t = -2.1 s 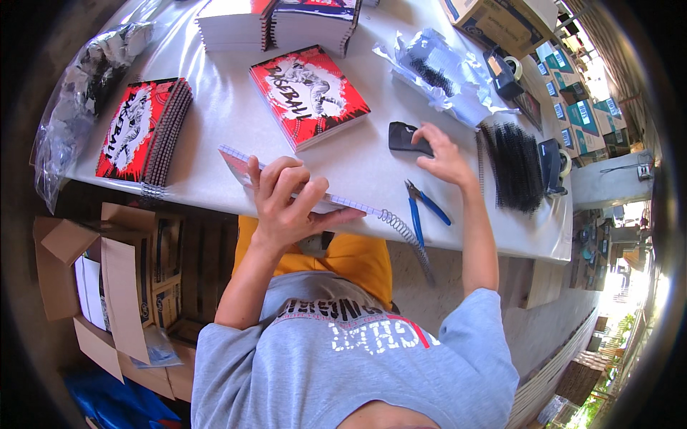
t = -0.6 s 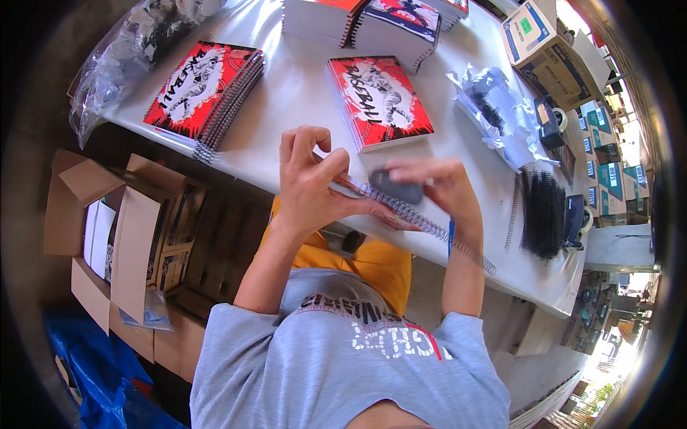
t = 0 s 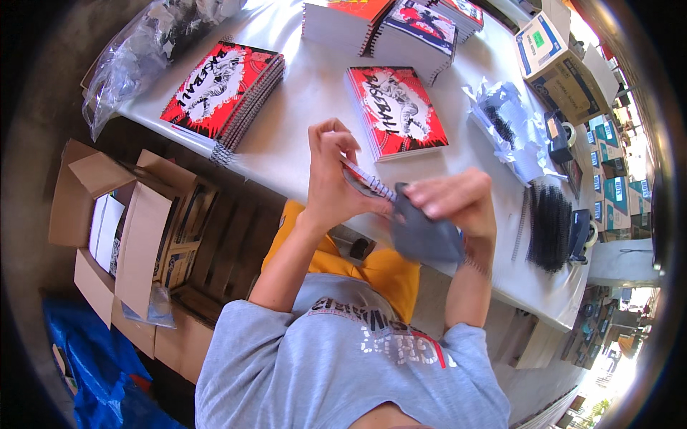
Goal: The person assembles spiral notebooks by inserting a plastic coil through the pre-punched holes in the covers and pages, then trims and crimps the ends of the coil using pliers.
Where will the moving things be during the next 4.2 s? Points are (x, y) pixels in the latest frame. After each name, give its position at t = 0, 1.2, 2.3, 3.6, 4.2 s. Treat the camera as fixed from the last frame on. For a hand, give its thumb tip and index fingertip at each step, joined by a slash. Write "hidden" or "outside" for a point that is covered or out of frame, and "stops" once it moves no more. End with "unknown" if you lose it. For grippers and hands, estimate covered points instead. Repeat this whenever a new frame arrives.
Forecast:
red baseball notebook: (378, 193) (412, 164) (400, 165) (217, 97) (221, 87)
black rubber pad: (425, 231) (488, 174) stops
blue-handled pliers: hidden (460, 241) (444, 224) (463, 237) (463, 237)
black spiral coil: (413, 214) (421, 156) (405, 139) (268, 114) (254, 119)
left hand: (400, 202)/(355, 148) (387, 166)/(377, 154) (348, 148)/(329, 122) (170, 103)/(161, 102) (168, 112)/(169, 106)
right hand: (432, 214)/(427, 205) (459, 252)/(474, 232) (439, 236)/(449, 212) (262, 69)/(280, 50) (283, 66)/(307, 53)

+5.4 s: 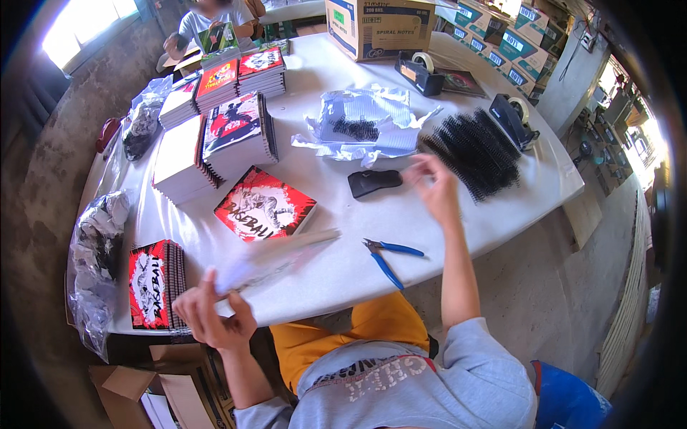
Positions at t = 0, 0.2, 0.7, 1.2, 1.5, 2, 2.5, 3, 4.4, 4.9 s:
red baseball notebook: (274, 263) (274, 286) (277, 285) (280, 299) (284, 286) (294, 293) (299, 278) (290, 287) (304, 289) (301, 292)
black rubber pad: (375, 182) (375, 182) (375, 182) (375, 182) (375, 182) (375, 182) (375, 182) (375, 182) (366, 181) (379, 281)
black spiral coil: hidden hidden (438, 152) (372, 253) (351, 255) (364, 287) (360, 273) (374, 247) (382, 287) (374, 289)
left hand: (219, 285)/(200, 268) (288, 277)/(279, 262) (311, 282)/(281, 268) (338, 282)/(283, 286) (343, 277)/(296, 288) (281, 297)/(230, 308) (290, 291)/(242, 288) (330, 282)/(320, 271) (343, 295)/(304, 283) (352, 292)/(309, 298)
right hand: (401, 188)/(408, 166) (443, 174)/(448, 157) (439, 151)/(440, 143) (381, 246)/(364, 238) (359, 265)/(343, 252) (353, 282)/(320, 277) (366, 267)/(329, 251) (377, 253)/(358, 231) (387, 204)/(368, 198) (374, 268)/(368, 277)

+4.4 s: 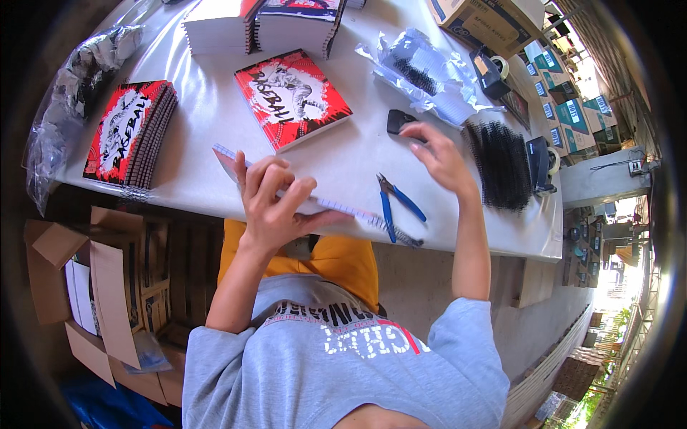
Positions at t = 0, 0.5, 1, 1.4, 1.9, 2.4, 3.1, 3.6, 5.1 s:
red baseball notebook: (295, 195) (291, 196) (289, 195) (288, 196) (293, 196) (301, 197) (304, 195) (284, 146) (219, 155)
black rubber pad: (407, 124) (388, 222) (360, 178) (334, 175) (322, 142) (340, 155) (435, 137) (434, 151) (434, 151)
black spiral coil: (392, 230) (383, 226) (387, 242) (357, 219) (307, 209) (285, 201) (287, 190) (252, 137) (94, 140)
left hand: (343, 219)/(312, 186) (357, 220)/(309, 205) (352, 210)/(319, 170) (315, 195)/(262, 170) (314, 190)/(263, 155) (304, 179)/(243, 137) (270, 163)/(261, 136) (276, 163)/(263, 149) (134, 179)/(143, 155)
right hand: (419, 155)/(405, 139) (396, 206)/(385, 212) (382, 196)/(363, 186) (359, 177)/(331, 161) (347, 165)/(318, 148) (322, 158)/(284, 145) (440, 149)/(431, 127) (392, 212)/(411, 189) (314, 129)/(329, 96)

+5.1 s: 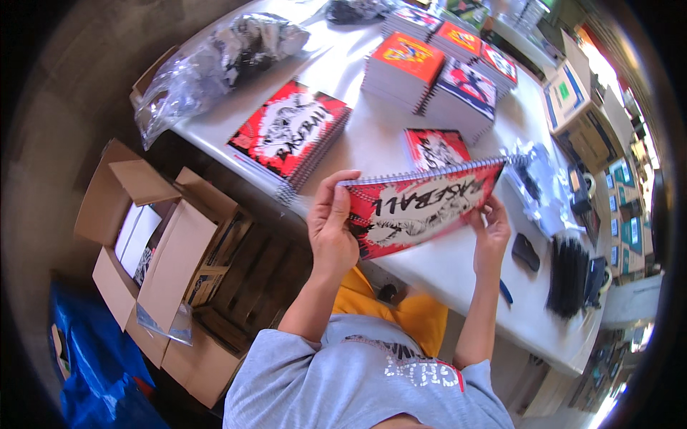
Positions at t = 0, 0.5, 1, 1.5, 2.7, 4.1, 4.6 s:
red baseball notebook: (421, 209) (280, 111) (285, 129) stops
red baseball notebook: (438, 150) (438, 150) (438, 150) (448, 174) (452, 241) (431, 239) (438, 240)
black spiral coil: (435, 172) (243, 80) (263, 101) (268, 99) hidden hidden hidden
left hand: (333, 187)/(348, 171) (223, 126)/(223, 114) (228, 140)/(238, 127) (197, 185)/(184, 168) (439, 246)/(442, 230) (463, 264)/(446, 249) (467, 267)/(450, 252)
right hand: (468, 212)/(482, 189) (324, 79)/(331, 67) (334, 91)/(331, 98) (465, 165)/(475, 170) (568, 258)/(572, 246) (482, 267)/(485, 260) (487, 276)/(491, 272)

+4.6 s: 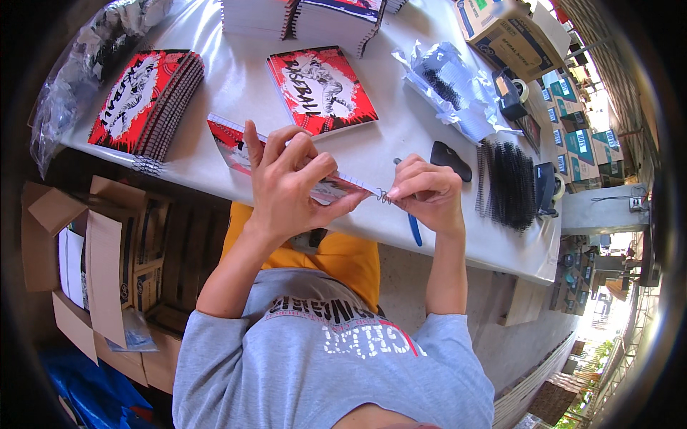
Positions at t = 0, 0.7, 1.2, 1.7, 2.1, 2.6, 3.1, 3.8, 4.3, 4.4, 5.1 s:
red baseball notebook: (292, 166) (285, 166) (281, 173) (285, 169) (279, 163) (308, 176) (348, 194) (350, 189) (352, 193) (356, 191) (349, 129)
black rubber pad: (451, 161) (451, 161) (449, 137) (368, 180) (362, 182) (329, 139) (387, 149) (387, 155) (312, 156) (326, 117) (433, 145)
blue-handled pliers: (414, 220) (414, 220) (414, 220) (414, 220) (414, 220) (414, 220) (414, 220) hidden hidden hidden (409, 205)
black spiral coil: (389, 197) (390, 199) (389, 227) (393, 221) (393, 221) (357, 186) (376, 201) (374, 194) (370, 188) (373, 185) (379, 107)
left hand: (358, 191)/(326, 177) (354, 184)/(317, 170) (346, 200)/(308, 181) (350, 195)/(304, 183) (351, 193)/(317, 144) (316, 173)/(270, 143) (351, 195)/(311, 157) (343, 178)/(286, 117) (339, 173)/(283, 113) (339, 179)/(284, 115) (320, 147)/(311, 125)
right hand: (391, 196)/(390, 190) (394, 192)/(381, 176) (445, 156)/(447, 137) (381, 187)/(371, 187) (368, 169)/(354, 162) (355, 146)/(340, 134) (373, 170)/(363, 155) (354, 156)/(336, 139) (340, 145)/(322, 122) (337, 136)/(319, 113) (407, 216)/(425, 195)

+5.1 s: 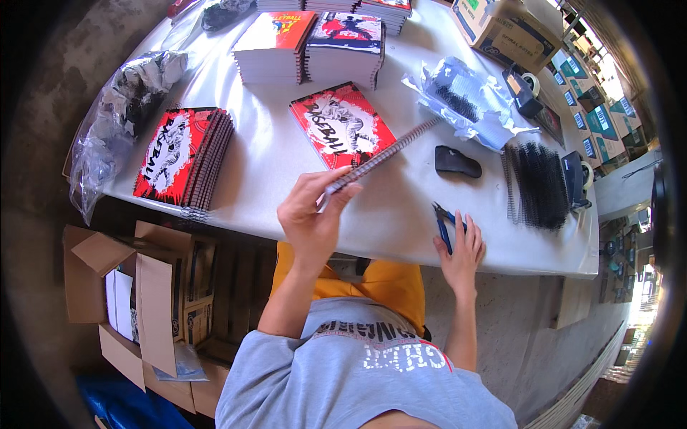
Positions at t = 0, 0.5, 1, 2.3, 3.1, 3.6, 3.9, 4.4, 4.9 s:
red baseball notebook: (370, 168) (393, 163) (362, 174) (175, 152) stops
red baseball notebook: (342, 125) (342, 125) (342, 125) (342, 125) (352, 129) (377, 158) (375, 209) (363, 203) (369, 206)
blue-handled pliers: (444, 224) (408, 220) (430, 220) (458, 232) stops
black spiral coil: (383, 157) (417, 153) (362, 145) (184, 165) (175, 161) hidden hidden hidden hidden
left hand: (350, 185)/(339, 167) (364, 191)/(368, 168) (323, 171)/(285, 144) (134, 170)/(129, 169) (155, 231)/(131, 221) (314, 141)/(310, 108) (376, 218)/(404, 192) (340, 217)/(312, 186) (400, 201)/(405, 189)
right hand: (443, 235)/(458, 213) (396, 244)/(397, 210) (422, 233)/(431, 208) (213, 121)/(230, 80) (370, 123)/(390, 115) (407, 198)/(429, 153) (399, 224)/(409, 181) (393, 222)/(403, 200) (419, 231)/(418, 204)

